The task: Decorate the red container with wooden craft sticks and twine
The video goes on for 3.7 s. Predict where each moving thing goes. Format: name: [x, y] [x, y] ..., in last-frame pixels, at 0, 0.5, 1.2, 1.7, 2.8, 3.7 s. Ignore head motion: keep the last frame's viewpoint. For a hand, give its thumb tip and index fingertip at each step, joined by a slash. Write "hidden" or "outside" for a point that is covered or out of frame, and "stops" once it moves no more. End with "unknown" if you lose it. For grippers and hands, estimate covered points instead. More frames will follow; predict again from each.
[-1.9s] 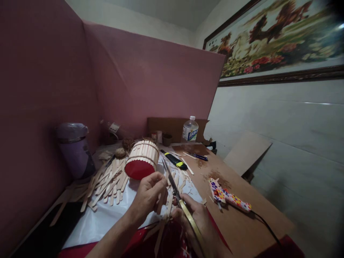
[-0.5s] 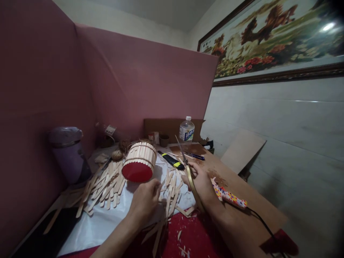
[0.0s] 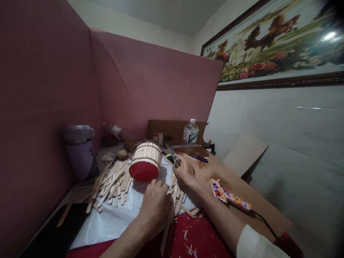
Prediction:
gold-handled scissors: [176, 161] [176, 159] [175, 161] [183, 163] [185, 169] [184, 170]
left hand: [166, 194]/[168, 196] [168, 196]/[170, 196] [168, 196]/[169, 199] [166, 194]/[168, 196] [170, 176]/[169, 180] [170, 185]/[176, 183]
right hand: [178, 166]/[177, 159] [180, 165]/[178, 159] [179, 167]/[177, 159] [178, 163]/[179, 160] [175, 177]/[177, 166] [174, 176]/[177, 169]

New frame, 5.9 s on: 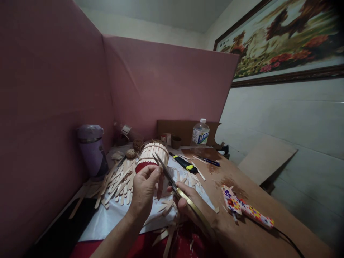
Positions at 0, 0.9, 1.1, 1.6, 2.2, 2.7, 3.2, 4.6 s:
right hand: [181, 199]/[170, 189] [170, 203]/[171, 203] [171, 201]/[171, 202] [179, 204]/[166, 195] [177, 206]/[168, 196] [180, 206]/[169, 202] [173, 204]/[171, 205] [180, 204]/[168, 200]

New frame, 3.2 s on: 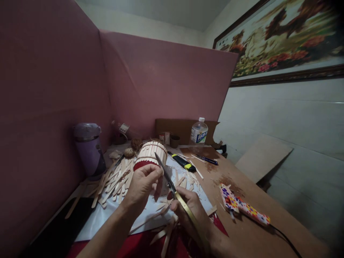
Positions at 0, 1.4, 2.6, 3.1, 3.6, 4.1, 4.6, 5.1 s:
wooden craft stick: [159, 183] [155, 184] [157, 172] [154, 174] [155, 173] [155, 174] [156, 177] [158, 181]
left hand: [164, 168]/[160, 178] [163, 169]/[158, 178] [160, 167]/[156, 171] [161, 168]/[158, 170] [161, 166]/[158, 169] [162, 166]/[158, 170] [161, 167]/[159, 175] [162, 167]/[160, 177]
right hand: [171, 203]/[170, 204] [178, 204]/[166, 199] [176, 198]/[167, 190] [173, 202]/[163, 192] [173, 203]/[164, 195] [173, 201]/[165, 199] [171, 203]/[163, 201] [176, 204]/[164, 198]

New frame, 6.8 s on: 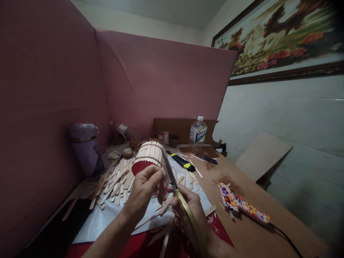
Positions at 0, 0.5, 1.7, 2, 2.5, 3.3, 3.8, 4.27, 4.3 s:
gold-handled scissors: [177, 191] [183, 182] [193, 166] [193, 166] [196, 163] [188, 169] [181, 175] [187, 172] [186, 172]
wooden craft stick: hidden hidden hidden hidden hidden [178, 174] [177, 178] [175, 182] [175, 183]
left hand: [164, 170]/[163, 181] [166, 170]/[163, 181] [150, 188]/[151, 194] [146, 190]/[146, 192] [162, 208]/[159, 213] [171, 177]/[167, 181] [170, 176]/[167, 177] [166, 170]/[167, 175] [166, 171]/[167, 176]
right hand: [171, 195]/[166, 192] [188, 188]/[185, 181] [196, 174]/[195, 168] [196, 173]/[196, 164] [197, 171]/[196, 159] [183, 178]/[186, 166] [175, 186]/[180, 172] [179, 181]/[183, 168] [179, 182]/[183, 169]

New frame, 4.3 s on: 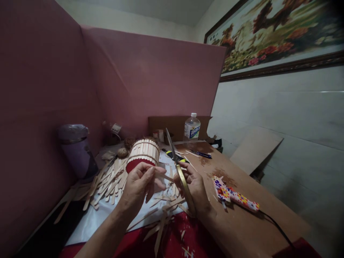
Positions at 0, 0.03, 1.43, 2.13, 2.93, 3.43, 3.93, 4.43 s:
gold-handled scissors: [178, 168] [177, 168] [173, 185] [171, 190] [171, 193] stops
wooden craft stick: [167, 178] [167, 179] [154, 176] [155, 179] [154, 183] [155, 185] stops
left hand: [157, 166]/[159, 171] [158, 167]/[159, 172] [158, 166]/[156, 174] [159, 167]/[157, 176] [159, 167]/[158, 177] [161, 168]/[160, 179] [161, 169]/[159, 180] [163, 171]/[160, 184]
right hand: [171, 177]/[175, 164] [171, 177]/[175, 165] [169, 191]/[165, 187] [169, 202]/[160, 191] [170, 209]/[160, 195] [164, 210]/[162, 197] [160, 209]/[163, 200] [161, 211]/[161, 199]

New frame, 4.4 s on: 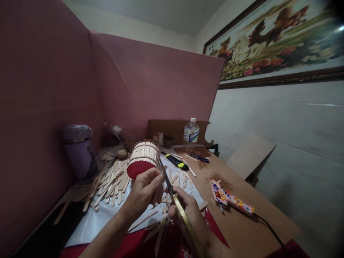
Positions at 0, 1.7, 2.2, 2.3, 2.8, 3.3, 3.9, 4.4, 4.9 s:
gold-handled scissors: [175, 197] [177, 183] stops
wooden craft stick: [159, 188] hidden hidden hidden hidden [166, 185] [164, 185] [163, 186] [163, 192]
small cut craft stick piece: hidden hidden hidden hidden [187, 150] [170, 175] [168, 179] [170, 178] [166, 177]
left hand: [167, 173]/[163, 186] [169, 192]/[177, 187] [170, 195]/[173, 195] [168, 194]/[173, 194] [171, 186]/[174, 188] [170, 179]/[171, 187] [167, 175]/[168, 186] [168, 178]/[167, 182] [169, 179]/[169, 186]
right hand: [166, 210]/[163, 200] [186, 163]/[190, 163] unknown

